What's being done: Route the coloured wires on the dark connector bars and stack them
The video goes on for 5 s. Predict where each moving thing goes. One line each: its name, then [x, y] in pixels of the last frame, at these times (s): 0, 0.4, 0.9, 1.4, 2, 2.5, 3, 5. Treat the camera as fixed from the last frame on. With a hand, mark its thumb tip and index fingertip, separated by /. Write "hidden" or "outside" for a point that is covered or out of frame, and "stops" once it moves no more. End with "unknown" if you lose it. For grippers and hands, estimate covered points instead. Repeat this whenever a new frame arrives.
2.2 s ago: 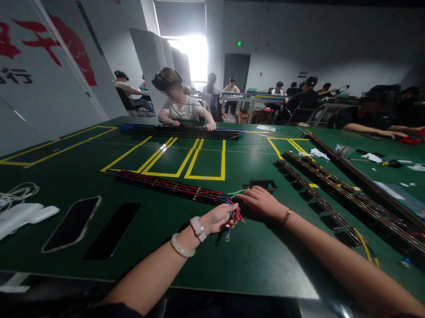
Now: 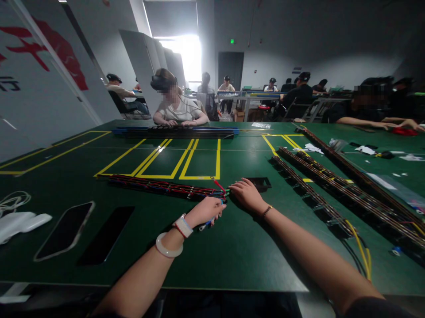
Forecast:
left hand: [228, 205]/[222, 215] [231, 203]/[229, 212] [231, 203]/[228, 211] [231, 204]/[234, 208] [234, 205]/[237, 207] [234, 207]/[236, 209] [234, 207]/[236, 212] [228, 206]/[232, 206]
right hand: [232, 191]/[228, 190] [220, 191]/[216, 182] [234, 187]/[234, 169] [235, 199]/[231, 186] [234, 205]/[235, 201] [232, 210]/[234, 201] [232, 202]/[238, 204] [203, 190]/[208, 192]

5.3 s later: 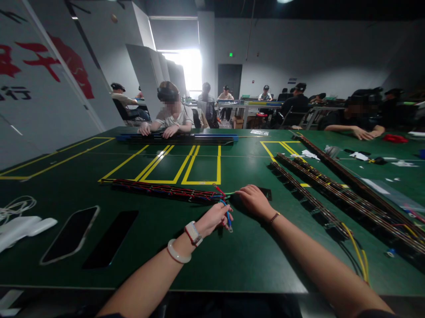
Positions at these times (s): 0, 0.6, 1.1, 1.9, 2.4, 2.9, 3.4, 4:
left hand: [231, 204]/[231, 211] [227, 207]/[225, 217] [230, 209]/[231, 211] [230, 208]/[231, 213] [232, 209]/[235, 212] [237, 212]/[238, 212] [236, 213]/[236, 214] [234, 215]/[237, 214]
right hand: [241, 196]/[234, 193] [238, 198]/[233, 195] [219, 200]/[213, 183] [243, 200]/[235, 189] [242, 200]/[239, 198] [233, 211]/[238, 209] [235, 214]/[237, 212] [237, 211]/[240, 207]

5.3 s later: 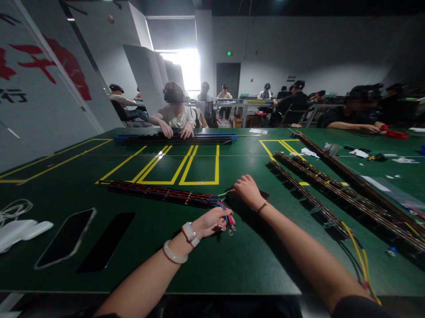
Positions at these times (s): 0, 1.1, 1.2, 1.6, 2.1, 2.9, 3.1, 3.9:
left hand: [234, 212]/[231, 220] [228, 206]/[230, 211] [229, 206]/[230, 211] [225, 208]/[229, 209] [229, 206]/[231, 210] [223, 208]/[221, 212] [223, 208]/[220, 213] [211, 195]/[214, 186]
right hand: [232, 192]/[237, 191] [231, 194]/[229, 197] [226, 188]/[227, 194] [205, 192]/[206, 194] [237, 197]/[232, 192] [238, 197]/[233, 191] [238, 197]/[233, 191] [229, 207]/[219, 199]

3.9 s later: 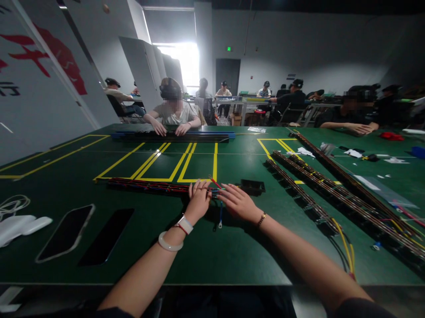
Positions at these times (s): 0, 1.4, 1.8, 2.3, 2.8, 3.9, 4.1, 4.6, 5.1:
dark connector bar with red and blue wires and black end box: [165, 186] [163, 188] [163, 188] [164, 188] [165, 188] [193, 158] stops
right hand: [226, 204]/[216, 197] [236, 203]/[223, 197] [230, 196]/[225, 198] [218, 199]/[216, 190] [206, 193]/[216, 189] [222, 159]/[224, 154] [223, 166]/[222, 160] [295, 187]/[304, 187] [294, 193]/[305, 203]

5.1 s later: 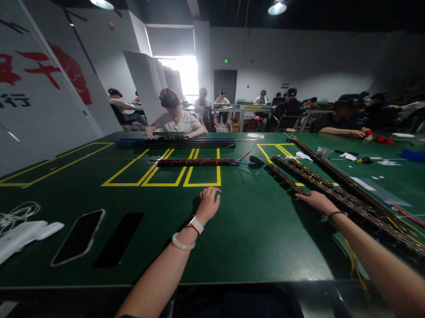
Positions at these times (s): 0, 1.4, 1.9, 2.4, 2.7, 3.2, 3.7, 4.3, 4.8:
dark connector bar with yellow wires: [299, 192] [197, 192] [174, 196] [177, 197] [177, 198] [178, 198] stops
left hand: [218, 195]/[221, 193] [223, 198]/[225, 188] [212, 191]/[211, 181] [219, 196]/[221, 198] [219, 195]/[222, 195] [234, 204]/[233, 211] [233, 206]/[243, 222] [235, 206]/[239, 208] [234, 206]/[236, 213]
right hand: [295, 194]/[306, 203] [211, 197]/[207, 196] [201, 192]/[197, 191] [232, 207]/[233, 202] [234, 209]/[233, 208] [233, 202]/[231, 205] [232, 206]/[230, 206] [232, 206]/[228, 206] [233, 195]/[232, 195]

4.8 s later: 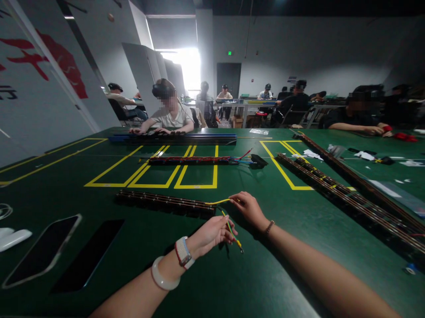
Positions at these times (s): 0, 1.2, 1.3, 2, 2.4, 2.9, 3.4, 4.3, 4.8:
left hand: [229, 216]/[232, 224] [225, 216]/[221, 227] [226, 219]/[220, 229] [229, 221]/[231, 226] [231, 222]/[234, 224] [226, 210]/[228, 217] [228, 213]/[227, 219] [223, 213]/[221, 224] [228, 219]/[224, 228]
right hand: [230, 201]/[229, 201] [231, 204]/[226, 203] [230, 205]/[226, 203] [225, 215]/[227, 207] [229, 210]/[227, 208] [227, 212]/[226, 214] [231, 205]/[228, 204] [230, 206]/[228, 206] [227, 209]/[226, 206]

